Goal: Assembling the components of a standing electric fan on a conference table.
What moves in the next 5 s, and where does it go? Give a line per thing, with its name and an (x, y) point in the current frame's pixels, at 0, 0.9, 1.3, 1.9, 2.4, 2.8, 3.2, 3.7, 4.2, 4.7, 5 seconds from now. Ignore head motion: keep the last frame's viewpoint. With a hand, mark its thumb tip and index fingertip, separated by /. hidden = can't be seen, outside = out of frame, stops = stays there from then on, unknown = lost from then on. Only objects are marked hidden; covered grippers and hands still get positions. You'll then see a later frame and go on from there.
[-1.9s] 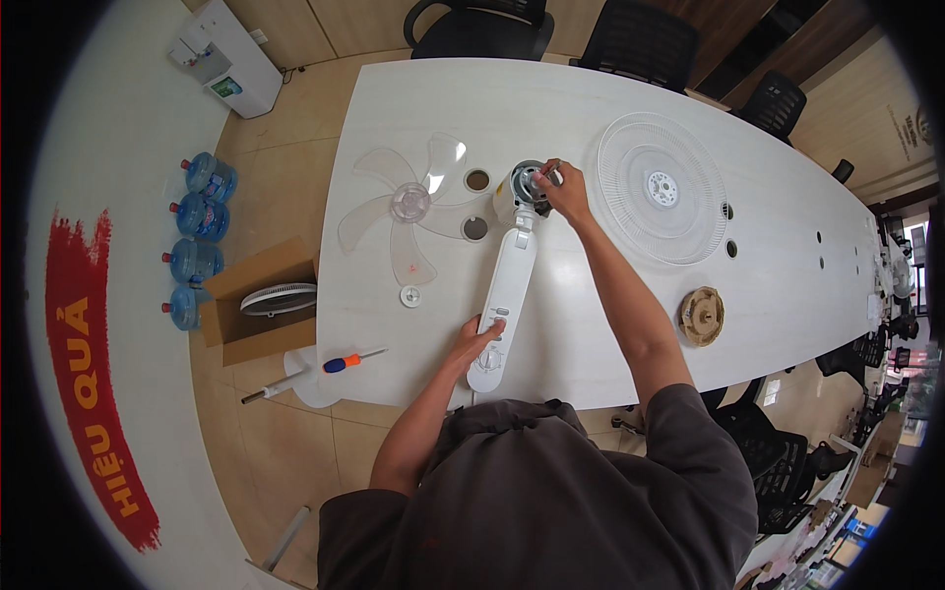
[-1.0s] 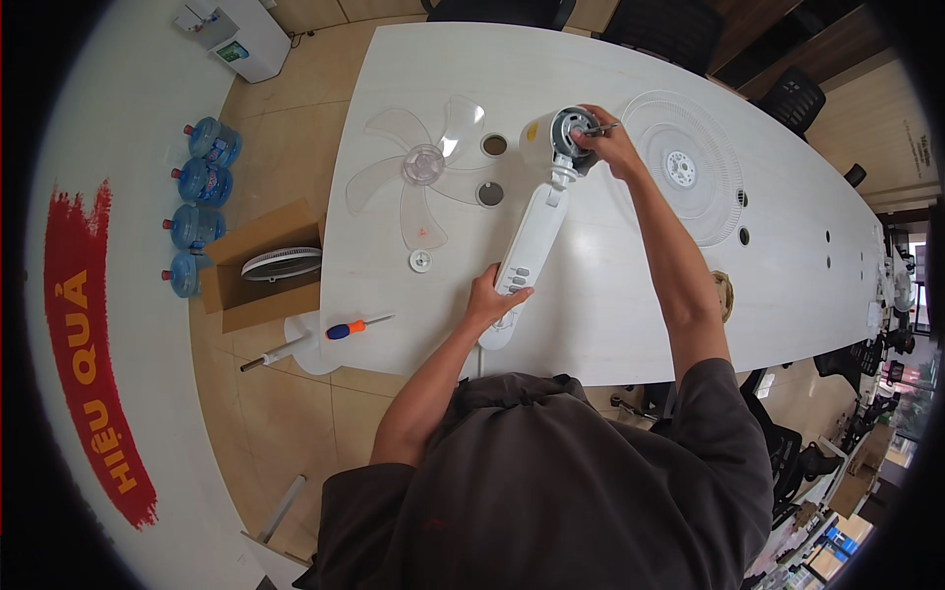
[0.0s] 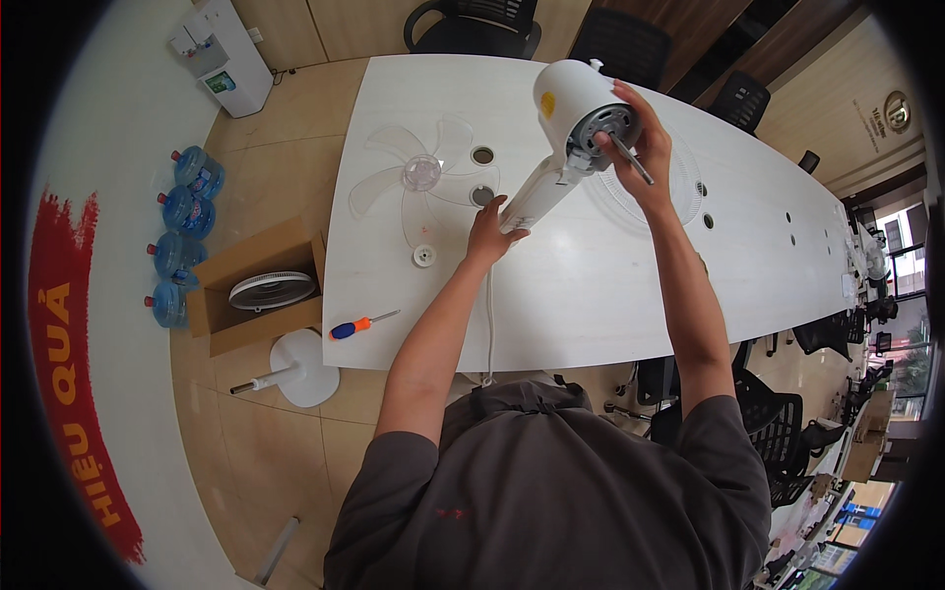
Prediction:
white fan column with motor head: (552, 178) (576, 275) (572, 284) (549, 276) (525, 268) (526, 269) (524, 252) (530, 252) stops
left hand: (525, 238)/(503, 205) (477, 311)/(454, 282) (470, 320)/(462, 282) (459, 319)/(442, 286) (447, 315)/(427, 290) (450, 311)/(435, 285) (449, 295)/(432, 269) (461, 300)/(441, 272) (468, 306)/(446, 276) (463, 320)/(433, 292) (474, 316)/(448, 288)
right hand: (593, 134)/(614, 93) (660, 254)/(681, 245) (645, 271)/(661, 265) (612, 257)/(627, 248) (591, 252)/(603, 243) (586, 262)/(587, 258) (576, 242)/(575, 238) (583, 250)/(579, 245) (582, 250)/(579, 246) (604, 242)/(617, 229) (613, 240)/(616, 220)

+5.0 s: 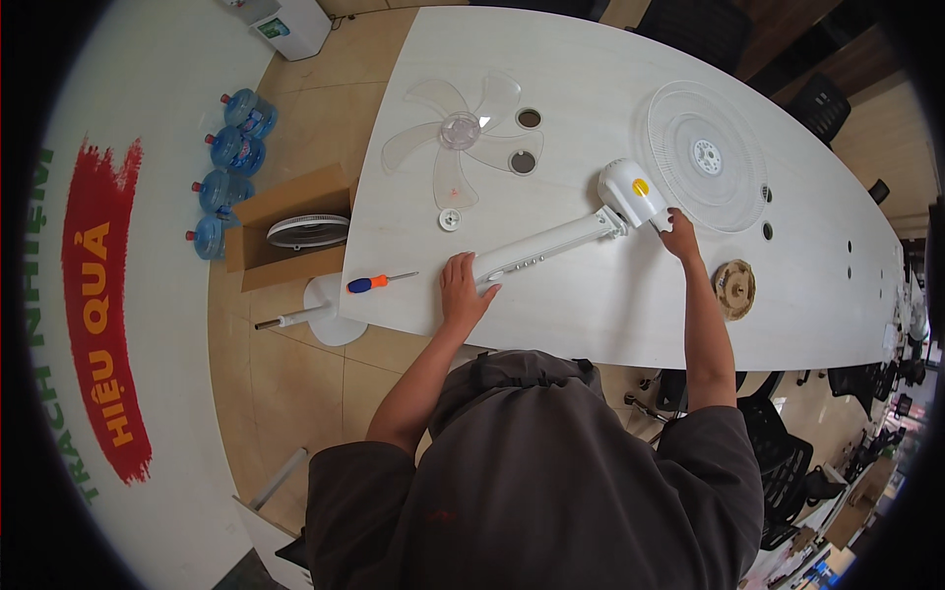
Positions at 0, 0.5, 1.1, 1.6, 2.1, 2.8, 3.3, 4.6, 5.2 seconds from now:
white fan column with motor head: (569, 235) (567, 239) (573, 238) (569, 223) (559, 198) (556, 192) (548, 190) (532, 197) (534, 198)
round white wire fan grille: (706, 156) (706, 156) (706, 156) (706, 156) (706, 156) (706, 156) (706, 156) (715, 184) (747, 166)
left hand: (497, 286)/(474, 255) (510, 253)/(491, 235) (493, 250)/(474, 235) (497, 261)/(486, 244) (515, 245)/(492, 212) (512, 249)/(490, 211) (532, 233)/(508, 190) (508, 234)/(496, 199) (513, 232)/(501, 198)
right hand: (662, 230)/(669, 209) (645, 230)/(643, 232) (650, 232)/(649, 233) (656, 210)/(653, 203) (641, 148)/(639, 147) (631, 135)/(630, 137) (621, 136)/(621, 136) (709, 189)/(719, 182) (740, 173)/(750, 165)

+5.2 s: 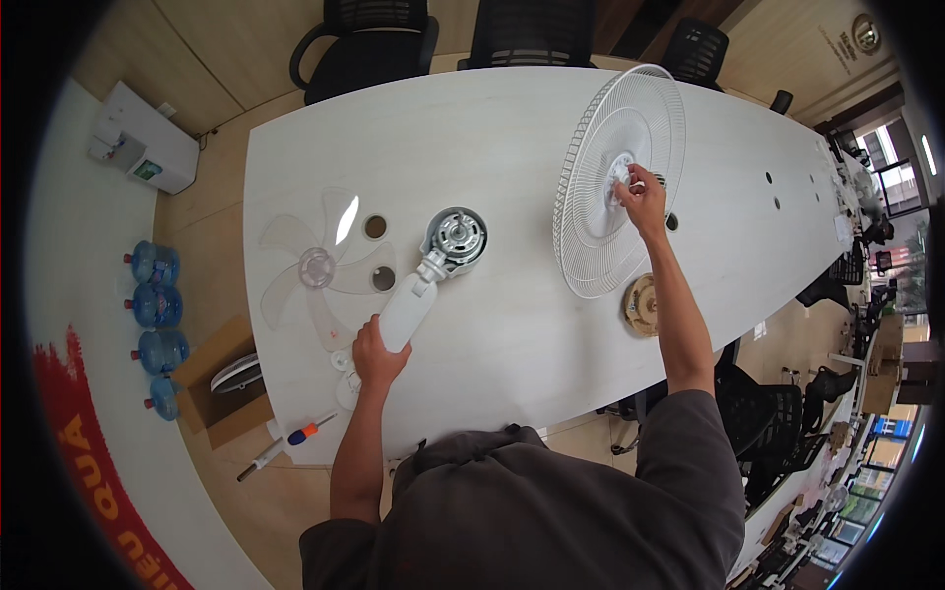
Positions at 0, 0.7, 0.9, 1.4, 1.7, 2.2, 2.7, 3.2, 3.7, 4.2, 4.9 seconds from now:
white fan column with motor head: (411, 301) (420, 286) (418, 286) (418, 287) (419, 286) (423, 287) (429, 288) (427, 288) (423, 288) (429, 290) (436, 290)
round white wire fan grille: (620, 180) (459, 209) (456, 213) (464, 225) (458, 222) (454, 227) (466, 225) (481, 215) (468, 219) (475, 231) (477, 233)
left hand: (404, 341)/(379, 316) (412, 335)/(386, 308) (415, 335)/(388, 308) (419, 336)/(390, 308) (419, 336)/(390, 309) (418, 337)/(387, 309) (421, 338)/(392, 309) (420, 336)/(391, 308) (418, 335)/(388, 308) (422, 335)/(393, 308) (440, 314)/(418, 284)
right hand: (617, 185)/(627, 169) (473, 214)/(467, 182) (471, 218)/(463, 188) (467, 227)/(473, 198) (474, 235)/(466, 199) (481, 235)/(455, 216) (484, 233)/(472, 194) (594, 209)/(589, 209) (572, 276)/(579, 260) (532, 323)/(557, 313) (473, 230)/(494, 207)

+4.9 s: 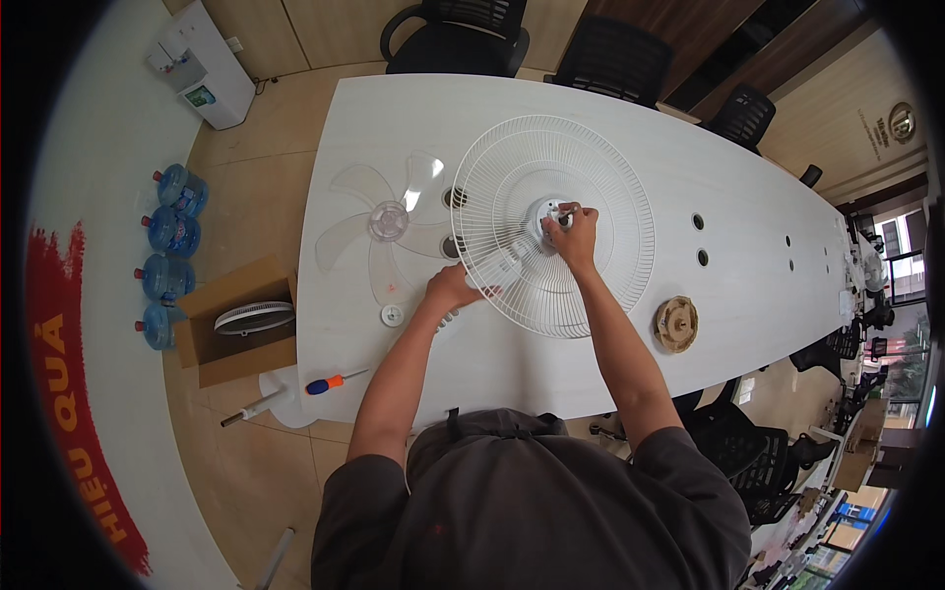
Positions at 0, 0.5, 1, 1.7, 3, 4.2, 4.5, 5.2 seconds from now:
white fan column with motor head: (496, 271) (504, 297) (493, 299) (494, 298) (504, 313) (511, 317) (513, 310) (503, 275)
round white wire fan grille: (552, 224) (570, 235) (572, 226) (587, 230) (589, 253) (619, 242) (618, 228) (597, 193)
left hand: (494, 294)/(475, 264) (533, 293)/(536, 263) (517, 294)/(502, 268) (512, 292)/(490, 272) (529, 297)/(515, 289) (545, 318)/(543, 279) (545, 308)/(542, 266) (536, 265)/(537, 235)
right hand: (544, 223)/(564, 208) (565, 233)/(582, 228) (564, 222)/(571, 209) (563, 217)/(564, 203) (573, 237)/(572, 235) (587, 225)/(582, 209) (591, 211)/(589, 198) (576, 185)/(575, 172)

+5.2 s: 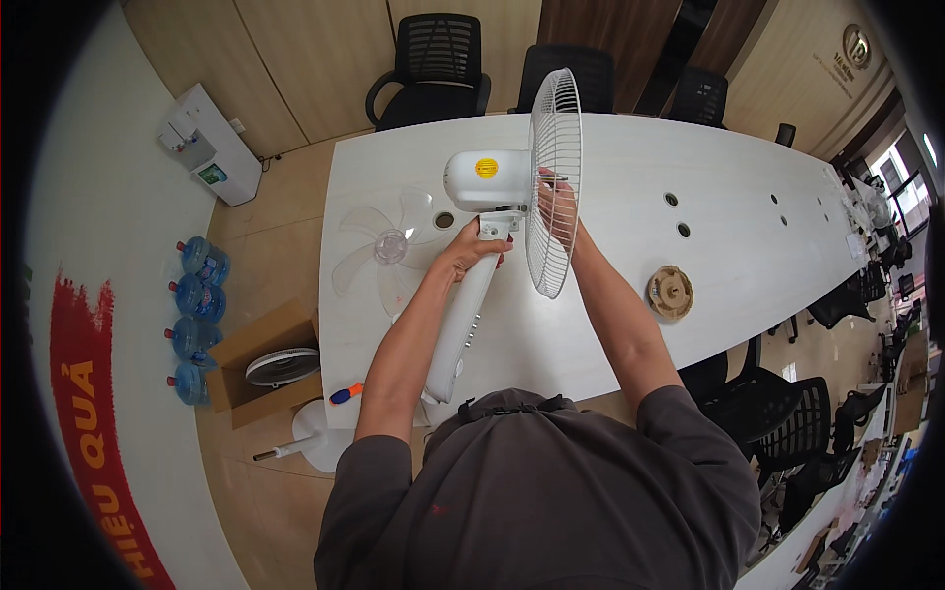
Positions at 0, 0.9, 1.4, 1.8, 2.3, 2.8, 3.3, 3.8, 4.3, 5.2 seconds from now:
white fan column with motor head: (486, 263) (482, 246) (485, 246) (492, 252) (493, 258) (491, 260) (489, 263) (489, 264) (491, 274) (495, 283)
round white wire fan grille: (554, 181) (543, 159) (545, 156) (556, 161) (554, 166) (552, 171) (550, 174) (552, 175) (547, 188) (555, 188)
left hand: (510, 246)/(509, 225) (505, 229)/(502, 210) (510, 229)/(504, 209) (518, 232)/(507, 207) (522, 227)/(509, 210) (518, 233)/(501, 209) (518, 240)/(499, 212) (514, 242)/(492, 212) (516, 251)/(504, 226) (517, 258)/(512, 242)
right hand: (532, 179)/(532, 170) (523, 158)/(523, 146) (525, 148)/(524, 143) (533, 151)/(527, 151) (532, 164)/(527, 158) (529, 168)/(526, 164) (529, 174)/(526, 165) (525, 175)/(524, 167) (526, 184)/(525, 178) (532, 187)/(528, 185)

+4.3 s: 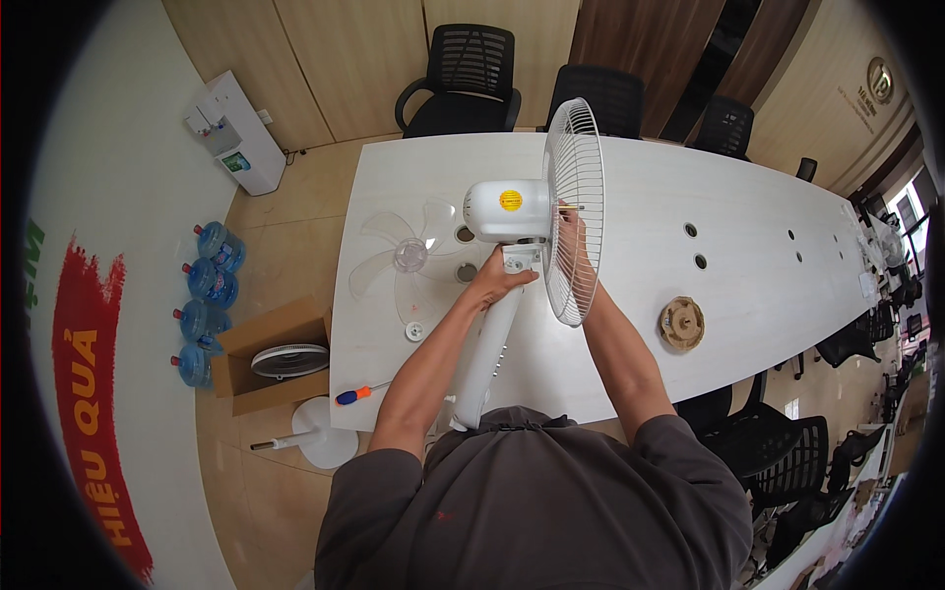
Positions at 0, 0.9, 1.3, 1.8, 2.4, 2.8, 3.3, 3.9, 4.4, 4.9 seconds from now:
white fan column with motor head: (509, 292) (512, 301) (510, 301) (511, 301) (512, 301) (511, 301) (515, 302) (516, 301) (513, 301) (518, 322)
round white wire fan grille: (571, 211) (580, 212) (586, 215) (579, 213) (577, 215) (574, 211) (580, 214) (575, 216) (570, 214) (551, 241)
left hand: (537, 272)/(527, 245) (537, 279)/(533, 262) (535, 280)/(530, 260) (536, 280)/(528, 258) (537, 279)/(529, 259) (536, 277)/(525, 257) (539, 282)/(532, 265) (531, 268)/(512, 251) (533, 273)/(514, 252) (531, 286)/(540, 288)
right hand: (551, 205)/(550, 199) (557, 209)/(553, 206) (561, 210)/(556, 208) (553, 212)/(552, 205) (551, 213)/(549, 205) (550, 210)/(550, 203) (556, 213)/(554, 205) (552, 216)/(554, 205) (550, 214)/(552, 202) (543, 239)/(558, 231)

